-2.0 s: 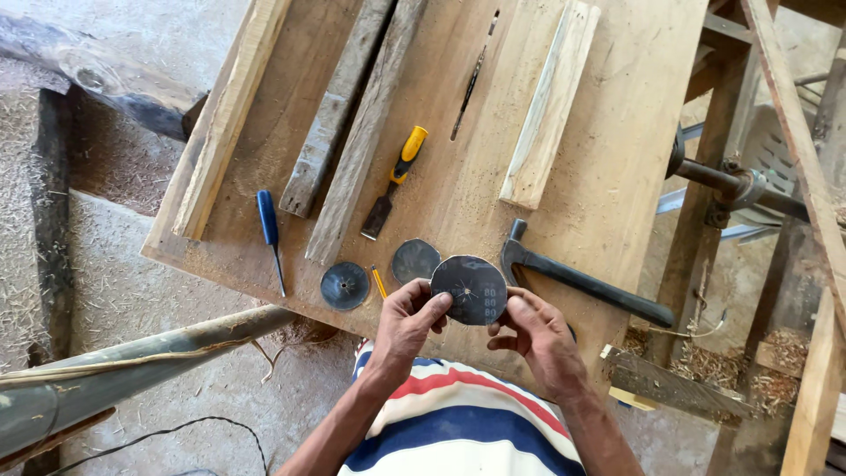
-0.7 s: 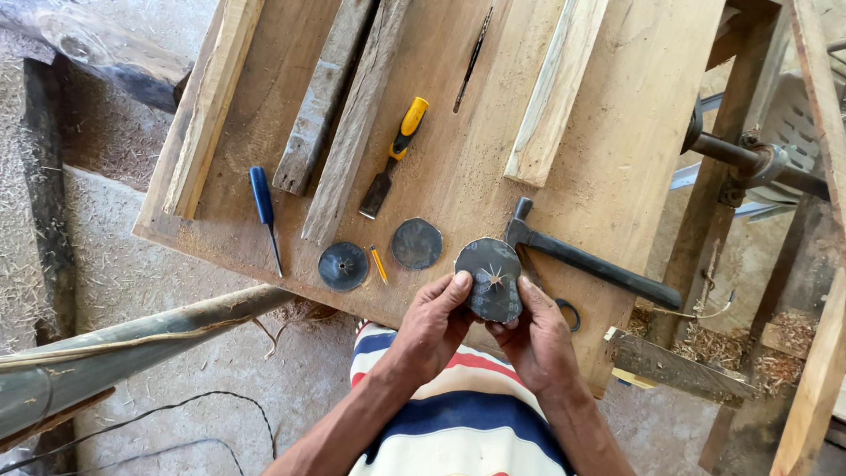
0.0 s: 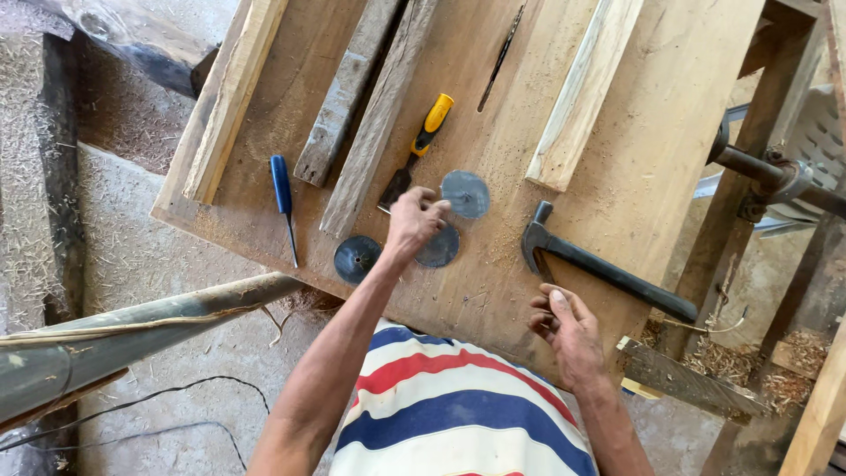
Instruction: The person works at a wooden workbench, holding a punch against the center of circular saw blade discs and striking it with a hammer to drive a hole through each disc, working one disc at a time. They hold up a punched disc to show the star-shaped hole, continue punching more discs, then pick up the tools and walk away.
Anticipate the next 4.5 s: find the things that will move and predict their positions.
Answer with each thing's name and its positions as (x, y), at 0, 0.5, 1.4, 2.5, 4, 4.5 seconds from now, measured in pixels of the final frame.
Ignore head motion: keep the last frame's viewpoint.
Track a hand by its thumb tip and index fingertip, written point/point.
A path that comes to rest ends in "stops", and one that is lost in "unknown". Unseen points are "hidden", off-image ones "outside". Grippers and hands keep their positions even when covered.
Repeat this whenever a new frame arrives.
dark round abrasive disc: (439, 245) (435, 238) (447, 225) (460, 267) stops
black-handled claw hammer: (603, 270) (605, 270) (596, 386) (596, 392) (634, 376) (637, 375)
yellow-handled chisel: (416, 151) (416, 151) (416, 151) (416, 151) (432, 251) (434, 252)
left hand: (446, 201)/(436, 196) (436, 267)/(421, 215) (452, 257)/(428, 209) (351, 213)/(346, 208) (443, 264)/(440, 258) (445, 264)/(441, 257)
right hand: (559, 294)/(544, 288) (575, 273)/(594, 246) (553, 367)/(571, 358) (551, 358)/(569, 364) (560, 351)/(578, 345) (562, 353)/(581, 349)

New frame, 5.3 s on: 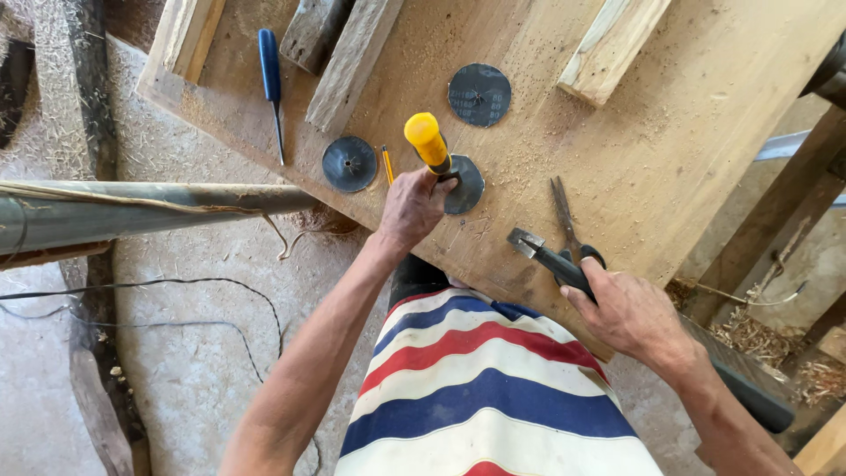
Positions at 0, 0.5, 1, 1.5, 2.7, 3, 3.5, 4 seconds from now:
black-handled claw hammer: (637, 321) (654, 266) (692, 303) (625, 263) (552, 277) (553, 278) (675, 243) (756, 266)
yellow-handled chisel: (438, 161) (442, 169) (448, 166) (427, 160) (470, 151) (473, 157) (468, 165) (464, 162)
left hand: (452, 183)/(449, 177) (454, 187)/(446, 185) (455, 183)/(453, 180) (453, 177)/(445, 181) (465, 180)/(473, 171) (467, 182)/(474, 172) (464, 186)/(462, 180) (459, 183)/(458, 178)
right hand: (567, 290)/(592, 285) (585, 240)/(594, 219) (582, 264)/(597, 190) (581, 239)/(602, 229) (523, 249)/(544, 253) (525, 249)/(543, 256) (630, 242)/(654, 233) (658, 217)/(705, 185)

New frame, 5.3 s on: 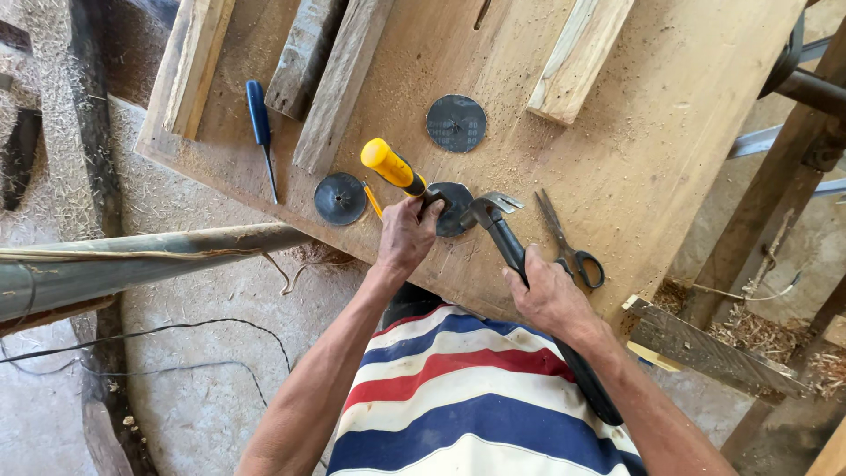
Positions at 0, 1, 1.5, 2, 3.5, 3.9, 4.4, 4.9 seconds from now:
black-handled claw hammer: (539, 291) (538, 295) (563, 281) (614, 250) (554, 293) (556, 296) (600, 287) (618, 260)
yellow-handled chisel: (414, 186) (421, 183) (429, 193) (438, 195) (461, 166) (464, 174) (462, 180) (462, 187)
left hand: (440, 204)/(437, 201) (442, 205)/(438, 203) (446, 210)/(442, 204) (453, 208)/(448, 203) (461, 199)/(463, 190) (462, 202)/(467, 191) stops
right hand: (507, 270)/(527, 273) (507, 274)/(528, 275) (527, 263)/(539, 264) (526, 234)/(565, 221) (522, 271)/(545, 270) (525, 272)/(546, 272) (568, 272)/(585, 277) (578, 241)/(611, 235)

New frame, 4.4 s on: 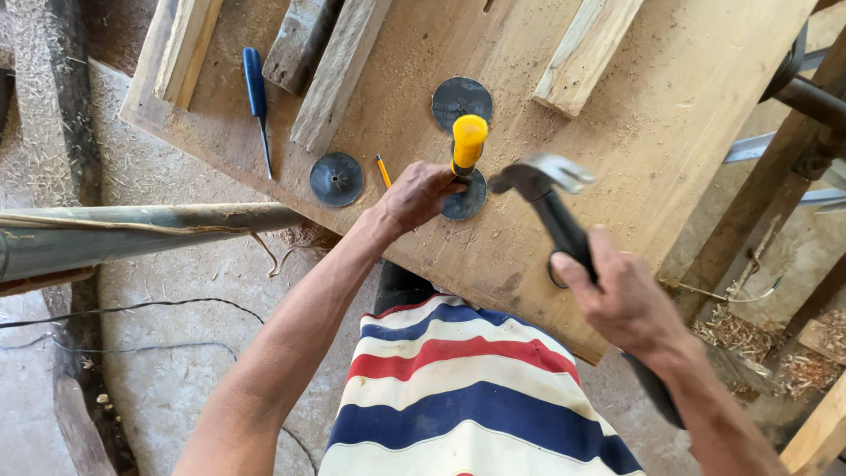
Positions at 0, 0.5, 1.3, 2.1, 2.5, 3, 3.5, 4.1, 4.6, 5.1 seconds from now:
black-handled claw hammer: (595, 278) (620, 250) (568, 267) (552, 289) (546, 289) (544, 294) (552, 291) (554, 286) (554, 285) (570, 281)
yellow-handled chisel: (463, 165) (463, 172) (453, 180) (403, 62) stops
blue-handled narrow chisel: (258, 112) (258, 112) (258, 112) (258, 112) (266, 112) (240, 133) (405, 168) (423, 175) (428, 175) (441, 187)
left hand: (460, 191)/(464, 180) (453, 190)/(462, 182) (453, 193)/(463, 184) (318, 113)/(321, 114) (278, 143)/(266, 146) (282, 162)/(281, 161) (428, 187)/(424, 179) (438, 192)/(436, 188) (441, 191)/(437, 188) (442, 201)/(450, 185)
right hand: (565, 262)/(581, 268) (581, 229)/(614, 225) (533, 246)/(548, 248) (520, 262)/(543, 259) (516, 264)/(540, 265) (517, 265)/(541, 266) (516, 267)/(540, 251) (517, 266)/(540, 254) (517, 267)/(540, 261) (530, 253)/(549, 254)

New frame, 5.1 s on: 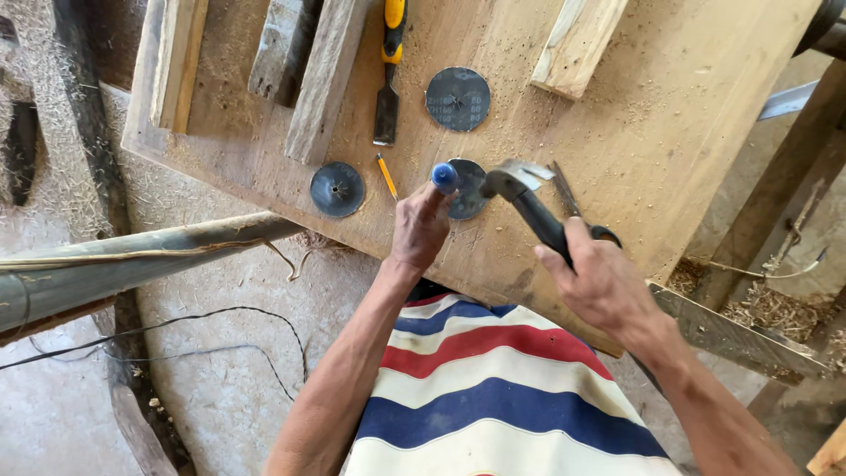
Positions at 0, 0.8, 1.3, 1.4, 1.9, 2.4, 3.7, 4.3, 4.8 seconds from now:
black-handled claw hammer: (586, 274) (567, 274) (565, 274) (566, 274) (564, 275) (647, 279) (576, 278) stops
blue-handled narrow chisel: (443, 185) (443, 178) (430, 177) (432, 177) (432, 177) (455, 184) (425, 176) (412, 181) (408, 173)
left hand: (446, 197)/(453, 181) (443, 188)/(450, 183) (450, 192)/(446, 187) (451, 193)/(447, 187) (451, 194)/(447, 188) (457, 202)/(457, 186) (444, 190)/(443, 184) (438, 191)/(434, 187) (441, 200)/(441, 205)
right hand: (541, 248)/(562, 246) (525, 255)/(551, 243) (528, 257)/(552, 250) (527, 258)/(552, 251) (528, 258)/(553, 252) (575, 251)/(594, 209) (534, 261)/(558, 258) (539, 259)/(559, 264) (538, 258)/(558, 268)

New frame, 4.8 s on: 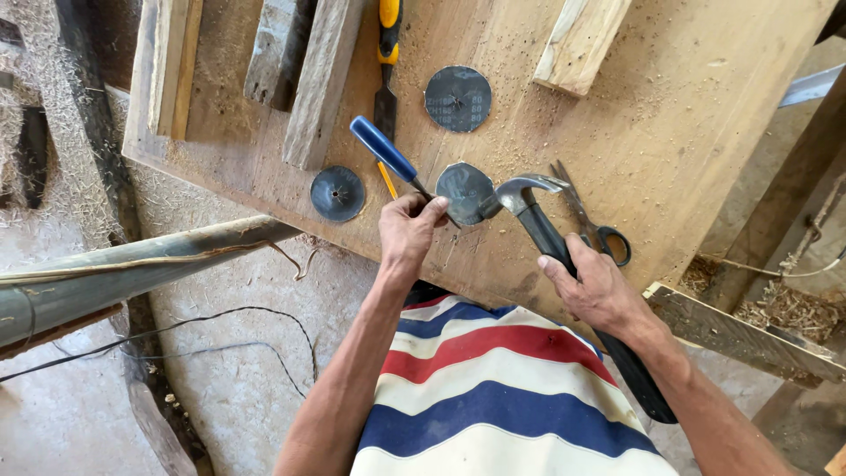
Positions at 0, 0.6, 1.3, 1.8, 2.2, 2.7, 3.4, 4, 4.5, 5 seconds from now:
black-handled claw hammer: (582, 286) (576, 282) (576, 281) (605, 284) (636, 277) (585, 277) (585, 274) (585, 274) (642, 276) (619, 259)
blue-handled narrow chisel: (408, 175) (425, 172) (428, 175) (445, 188) (454, 199) (458, 210) (429, 187) (435, 187) (449, 190) (469, 214)
left hand: (443, 200)/(443, 205) (446, 188)/(446, 180) (449, 190)/(448, 185) (457, 201)/(453, 194) (455, 206)/(457, 195) (447, 209)/(459, 196) (452, 200)/(450, 194) (456, 201)/(452, 195) (462, 206)/(458, 199) (456, 211)/(464, 198)
right hand: (543, 259)/(564, 269) (537, 263)/(561, 262) (540, 263)/(564, 262) (555, 261)/(576, 261) (572, 261)/(614, 247) (547, 265)/(569, 254) (546, 258)/(569, 250) (544, 259)/(569, 254) (580, 258)/(597, 243) (567, 237)/(594, 235)

